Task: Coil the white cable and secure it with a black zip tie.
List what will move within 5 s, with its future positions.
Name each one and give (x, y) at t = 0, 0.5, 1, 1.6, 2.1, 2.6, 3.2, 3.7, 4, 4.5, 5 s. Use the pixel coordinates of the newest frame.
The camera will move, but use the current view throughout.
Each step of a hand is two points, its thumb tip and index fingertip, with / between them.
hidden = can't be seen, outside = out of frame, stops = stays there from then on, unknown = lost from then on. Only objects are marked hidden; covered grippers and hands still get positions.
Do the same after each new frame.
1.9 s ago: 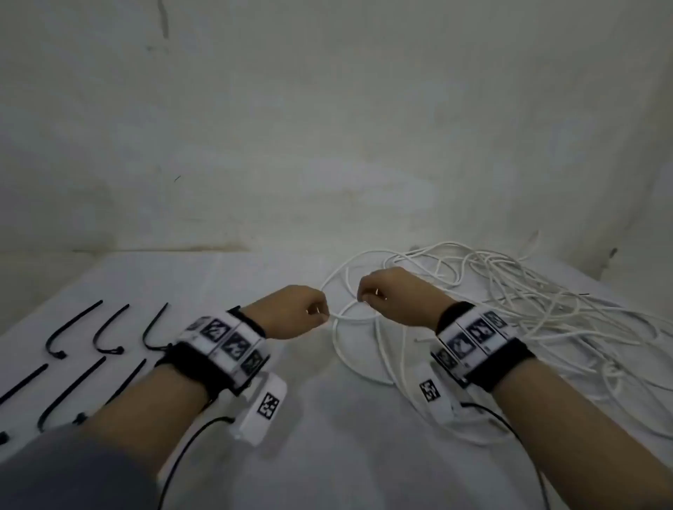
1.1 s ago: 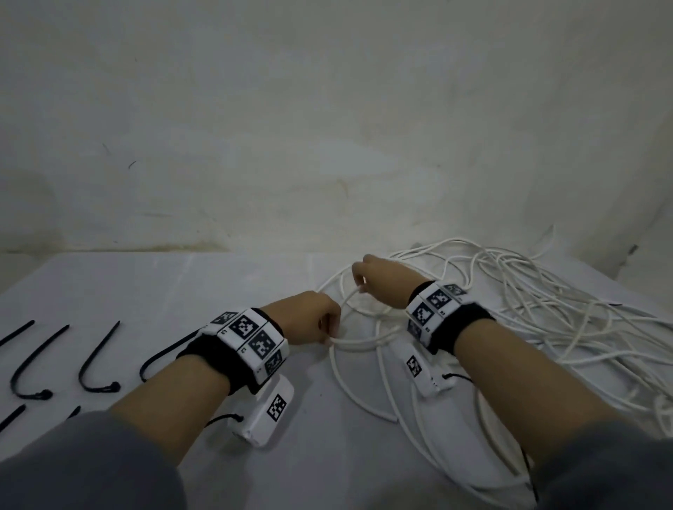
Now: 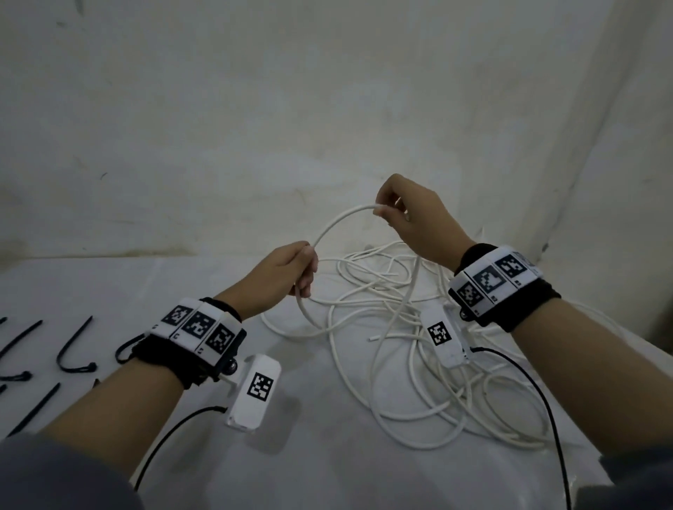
white cable: (347, 213) (335, 210) (347, 221) (344, 233) (309, 208) (259, 244) (296, 272) (290, 288) (268, 286) (247, 245) (214, 250)
left hand: (309, 244)/(312, 271) (262, 205)/(257, 238) (254, 206)/(253, 242) (238, 211)/(237, 241) (194, 181)/(199, 201) (175, 164)/(187, 183) (279, 235)/(287, 267) (258, 260)/(263, 294) (226, 262)/(231, 294) (186, 252)/(184, 282) (147, 249)/(147, 274)
right hand: (375, 206)/(381, 208) (406, 259)/(401, 262) (449, 275)/(430, 274) (450, 288)/(441, 287) (394, 267)/(387, 275) (350, 292)/(321, 287) (301, 266)/(303, 269) (283, 247)/(300, 263) (290, 254)/(303, 267) (377, 230)/(377, 230) (353, 294)/(326, 293)

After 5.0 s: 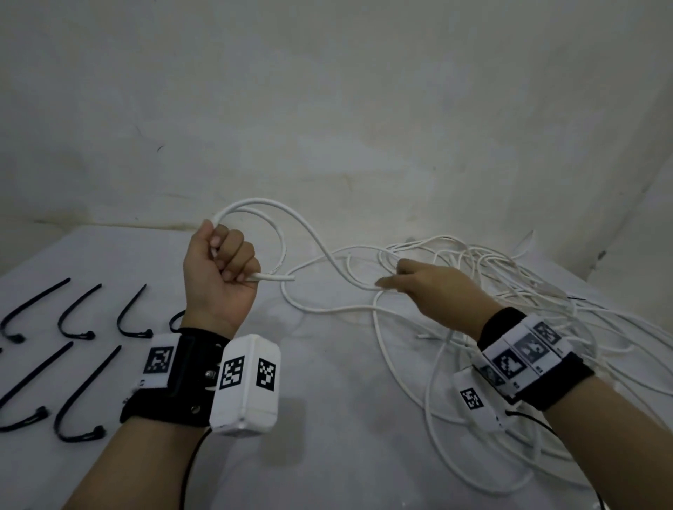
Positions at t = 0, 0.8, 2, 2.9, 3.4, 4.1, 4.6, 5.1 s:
white cable: (276, 229) (285, 232) (341, 305) (334, 275) (294, 250) (278, 257) (284, 259) (322, 303)
left hand: (215, 223)/(215, 248) (230, 219)/(229, 248) (344, 265)/(342, 296) (303, 242)/(303, 270) (248, 221)/(255, 246) (235, 224)/(244, 246) (235, 218)/(248, 243) (328, 262)/(323, 284)
right hand: (407, 287)/(378, 283) (380, 253)/(379, 252) (332, 284)/(352, 272) (420, 191)/(423, 194) (402, 251)/(393, 240) (391, 285)/(351, 286) (343, 329)/(315, 317) (317, 284)/(308, 269)

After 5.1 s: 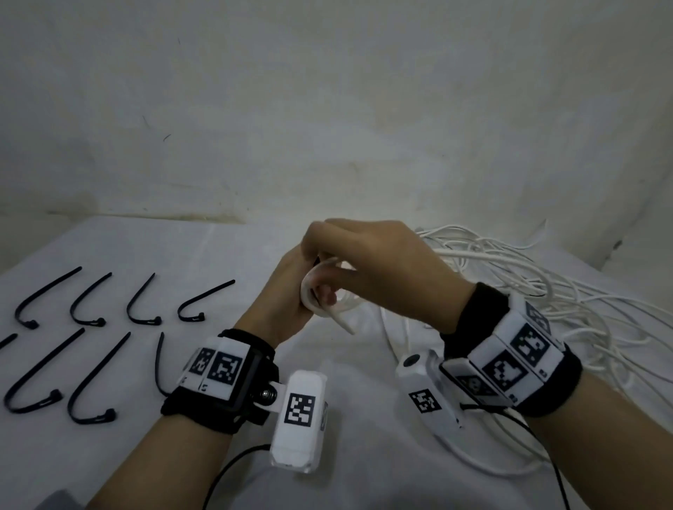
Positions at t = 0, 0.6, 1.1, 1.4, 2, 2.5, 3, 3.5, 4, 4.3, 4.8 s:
white cable: (328, 289) (331, 259) (280, 230) (266, 223) (298, 247) (340, 287) (347, 280) (353, 279) (347, 278) (340, 275) (330, 264)
left hand: (334, 249)/(328, 271) (289, 215)/(303, 245) (227, 199)/(243, 221) (210, 196)/(226, 216) (258, 205)/(275, 228) (334, 229)/(335, 264) (315, 221)/(327, 265) (335, 217)/(319, 261) (321, 209)/(316, 258) (312, 211)/(310, 257) (301, 206)/(300, 245)
right hand: (323, 270)/(313, 254) (388, 218)/(392, 227) (461, 219)/(439, 208) (459, 206)/(442, 198) (350, 274)/(351, 287) (336, 249)/(345, 243) (369, 225)/(372, 226) (380, 219)/(383, 232) (372, 215)/(370, 230) (365, 226)/(357, 225) (340, 236)/(349, 224)

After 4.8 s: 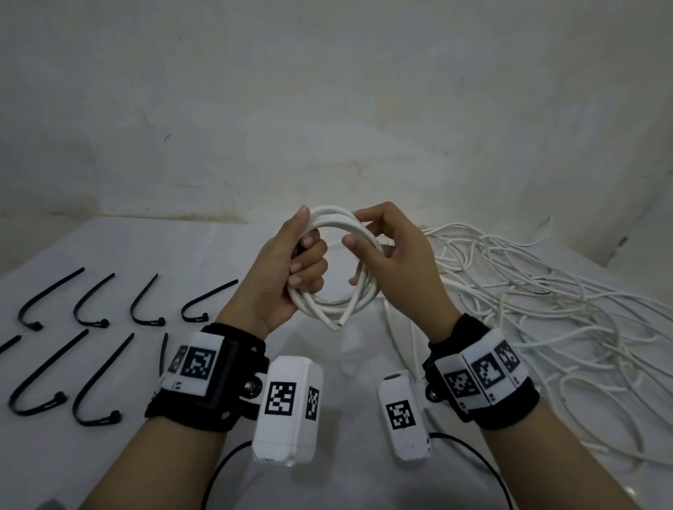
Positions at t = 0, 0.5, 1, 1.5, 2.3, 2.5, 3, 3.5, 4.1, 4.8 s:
white cable: (334, 263) (334, 263) (333, 247) (323, 255) (316, 285) (319, 286) (311, 286) (323, 287) (315, 297) (322, 309)
black zip tie: (163, 355) (163, 355) (163, 355) (163, 355) (158, 388) (195, 342) (303, 296) (323, 280) (321, 241) (334, 244)
left hand: (305, 205)/(304, 244) (317, 236)/(322, 208) (310, 214)/(325, 214) (298, 221)/(315, 227) (170, 363)/(160, 355) (210, 323)/(206, 331) (309, 285)/(310, 288) (310, 304)/(332, 289) (322, 270)/(307, 254) (333, 276)/(312, 273)
right hand: (345, 235)/(354, 222) (349, 228)/(350, 230) (350, 212)/(353, 218) (369, 207)/(354, 246) (357, 240)/(347, 275) (357, 239)/(347, 275) (345, 238)/(326, 279) (342, 244)/(337, 269) (332, 249)/(314, 244) (333, 253)/(335, 248)

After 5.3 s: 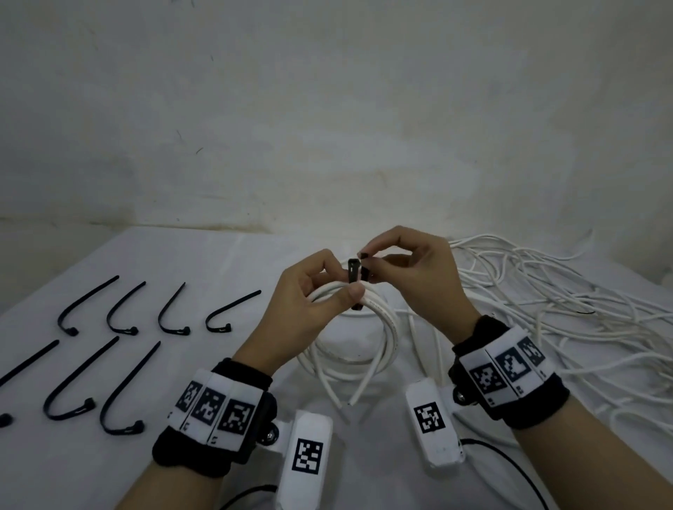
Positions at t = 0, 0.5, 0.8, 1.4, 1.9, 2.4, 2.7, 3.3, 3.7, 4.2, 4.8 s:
white cable: (350, 331) (354, 334) (357, 336) (353, 328) (357, 326) (358, 330) (351, 328) (346, 337) (341, 334) (346, 335) (331, 282)
black zip tie: (356, 281) (358, 289) (360, 290) (358, 290) (359, 285) (361, 288) (352, 286) (354, 276) (349, 267) (351, 251) (330, 200)
left hand: (362, 284)/(345, 288) (365, 291)/(351, 291) (368, 291)/(358, 259) (371, 285)/(352, 273) (367, 283)/(348, 273) (369, 282)/(351, 273) (365, 283)/(344, 277) (366, 289)/(348, 281) (361, 286)/(354, 268) (359, 283)/(352, 277) (293, 238)/(319, 262)
right hand: (366, 260)/(366, 255) (358, 274)/(359, 263) (359, 274)/(361, 264) (363, 271)/(390, 254) (364, 268)/(373, 253) (360, 276)/(358, 273) (363, 271)/(354, 268) (361, 233)/(365, 236) (352, 234)/(354, 236) (357, 210)/(362, 217) (358, 234)/(344, 258)

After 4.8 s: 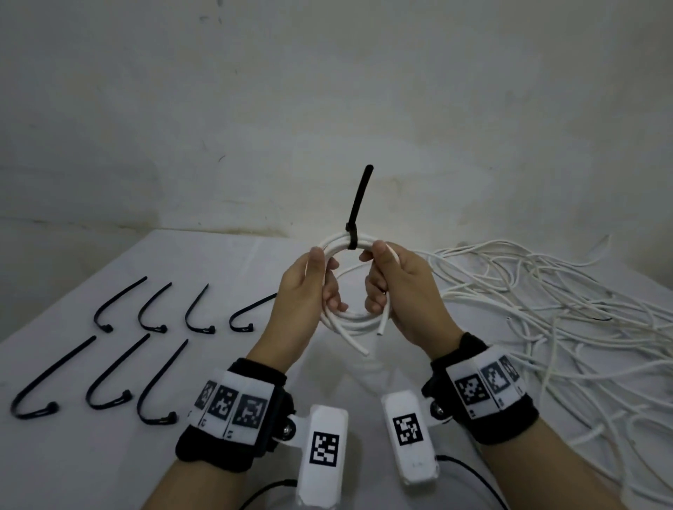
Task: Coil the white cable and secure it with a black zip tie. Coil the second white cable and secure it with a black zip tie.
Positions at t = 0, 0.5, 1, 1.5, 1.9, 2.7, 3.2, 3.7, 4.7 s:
white cable: (353, 284) (286, 235) (181, 231) (173, 246) (182, 245) stops
black zip tie: (357, 208) (285, 173) (192, 202) (183, 220) (187, 220) (201, 222) (201, 222) (201, 222) hidden
white cable: hidden (375, 262) (375, 262) (375, 262) (375, 262) (409, 297) (433, 334) (513, 318) (476, 289)
left hand: (316, 242)/(340, 265) (254, 223)/(261, 214) (163, 227)/(162, 223) (169, 238)/(157, 230) (184, 208)/(193, 203) (380, 273)/(378, 292) (384, 307)/(386, 327) (473, 312)/(470, 312) (457, 310)/(467, 300)
right hand: (378, 239)/(364, 262) (343, 226)/(315, 239) (319, 299)/(313, 288) (318, 304)/(309, 291) (332, 306)/(335, 290) (456, 306)/(451, 284) (517, 292)/(511, 294) (534, 289)/(544, 285) (563, 317)/(562, 316)

